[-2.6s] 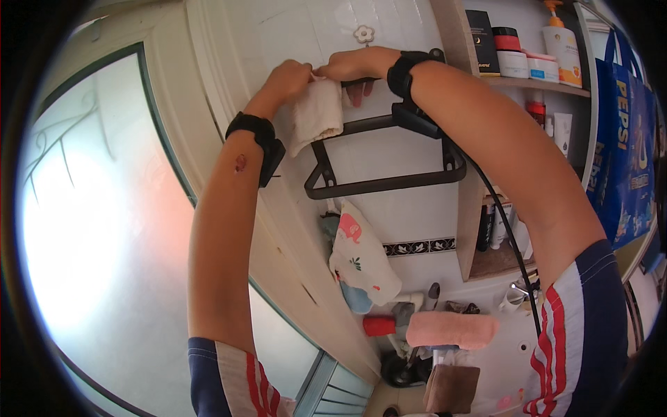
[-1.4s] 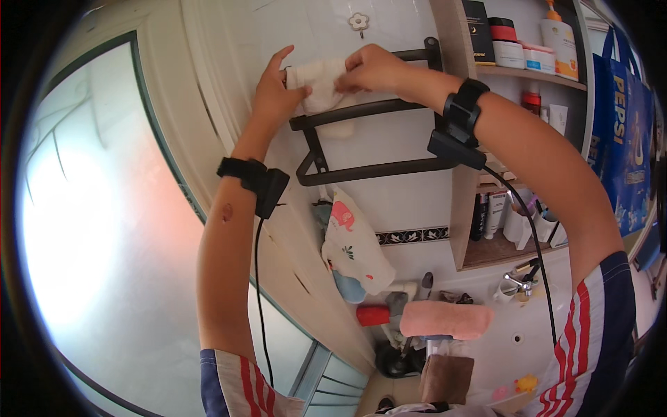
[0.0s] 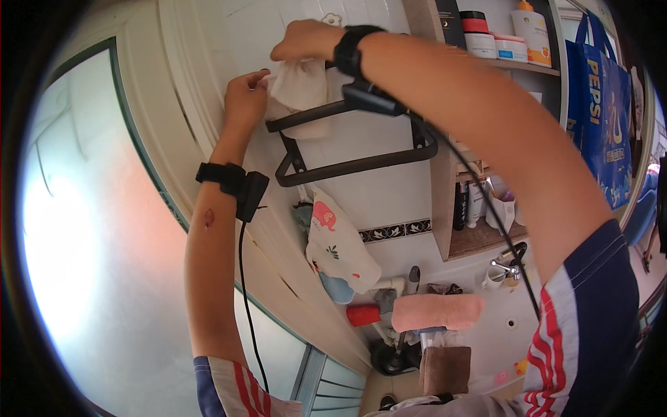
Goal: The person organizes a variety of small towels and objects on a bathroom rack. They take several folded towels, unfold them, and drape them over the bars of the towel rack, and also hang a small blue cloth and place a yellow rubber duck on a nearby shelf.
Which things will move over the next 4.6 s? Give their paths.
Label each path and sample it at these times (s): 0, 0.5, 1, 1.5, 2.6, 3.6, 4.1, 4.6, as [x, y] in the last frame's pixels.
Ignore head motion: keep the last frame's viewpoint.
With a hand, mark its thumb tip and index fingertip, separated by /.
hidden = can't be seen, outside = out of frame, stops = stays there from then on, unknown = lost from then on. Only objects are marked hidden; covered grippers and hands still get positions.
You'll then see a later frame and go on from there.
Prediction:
stained white towel: [299, 90] [337, 87] [335, 87] [338, 90] hidden hidden hidden hidden
pink towel: [437, 312] [437, 312] [437, 312] [437, 312] [437, 312] [432, 308] [421, 310] [398, 320]
left hand: [264, 80]/[266, 72] [278, 79]/[281, 69] [274, 85]/[276, 80] [286, 85]/[284, 60] [395, 263]/[388, 244] [415, 305]/[420, 295] [388, 304]/[387, 295] [391, 311]/[387, 304]
right hand: [271, 61]/[291, 54] [397, 46]/[402, 43] [390, 71]/[384, 49] [385, 60]/[380, 46] [413, 234]/[405, 212] [433, 313]/[436, 300] [432, 309]/[423, 296] [397, 316]/[403, 289]

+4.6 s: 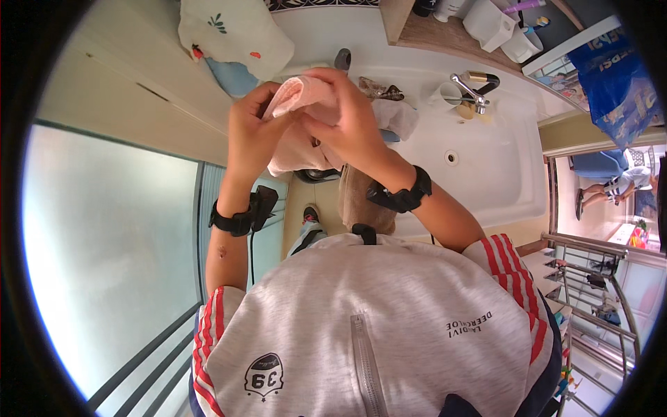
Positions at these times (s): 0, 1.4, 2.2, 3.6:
pink towel: [304, 120] [284, 148] [292, 169] outside
left hand: [296, 105]/[291, 94] [253, 149]/[243, 141] [253, 177]/[253, 168] unknown
right hand: [304, 113]/[318, 71] [292, 133]/[312, 138] [317, 166]/[312, 144] unknown

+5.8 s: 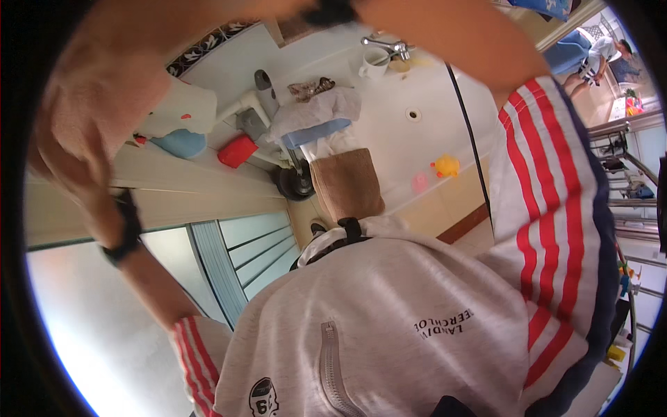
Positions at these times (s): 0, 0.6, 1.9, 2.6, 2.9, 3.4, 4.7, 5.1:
pink towel: [120, 104] [100, 78] stops
brown towel: [347, 185] [351, 192] [291, 148] hidden hidden hidden hidden hidden
left hand: [102, 113]/[82, 91] [323, 179]/[313, 171] [252, 176]/[235, 173] unknown

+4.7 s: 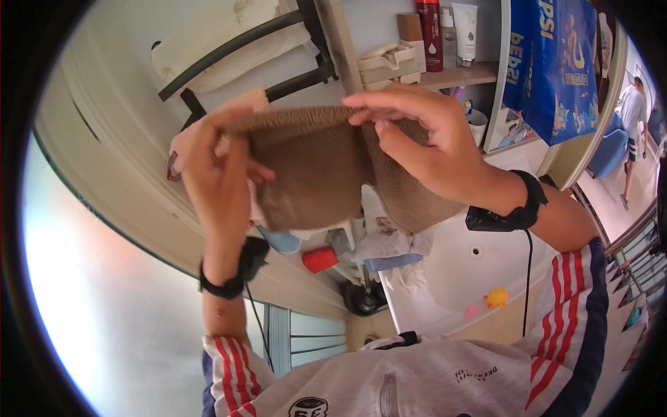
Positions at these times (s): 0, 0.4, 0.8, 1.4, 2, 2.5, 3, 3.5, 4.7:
pink towel: [214, 141] [214, 141] [214, 141] [214, 141] [214, 141] [214, 141] [214, 141] [225, 169] [221, 190]
brown towel: [333, 167] [327, 110] [318, 112] [337, 136] [330, 127] [320, 130] [309, 131] [307, 149] [308, 168]
left hand: [241, 133]/[249, 113] [296, 46]/[309, 11] [294, 76]/[298, 44] [288, 101]/[280, 78] [270, 88]/[279, 72] [265, 83]/[268, 80] [244, 77]/[241, 80] [196, 114]/[196, 130] [179, 143]/[187, 133]
right hand: [383, 132]/[352, 106] [352, 103]/[353, 36] [343, 118]/[322, 72] [287, 93]/[306, 82] [308, 70]/[307, 70] [318, 85]/[322, 65] [307, 81]/[306, 55] [255, 126]/[270, 92] [219, 147]/[203, 134]

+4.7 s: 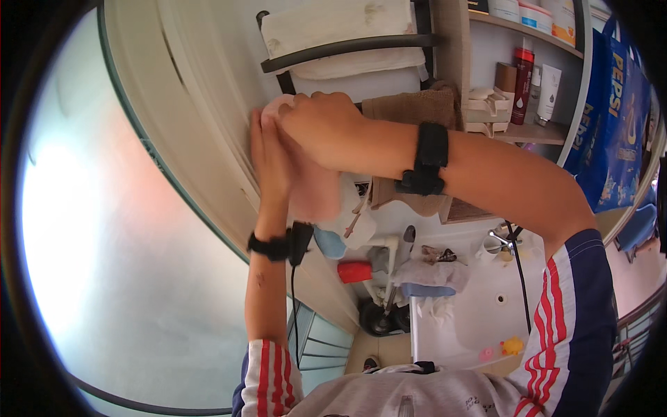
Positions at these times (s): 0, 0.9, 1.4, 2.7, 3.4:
pink towel: [313, 182] [309, 168] [305, 151] [282, 142] [282, 142]
brown towel: [409, 117] [409, 117] [409, 117] [382, 159] [372, 154]
left hand: [264, 120]/[270, 113] [271, 144]/[271, 129] [332, 156]/[274, 130] [337, 135]/[344, 135] [323, 128]/[331, 125]
right hand: [309, 137]/[294, 120] [294, 151]/[291, 142] [265, 125]/[273, 113] [424, 102]/[409, 92] [425, 94]/[422, 82]

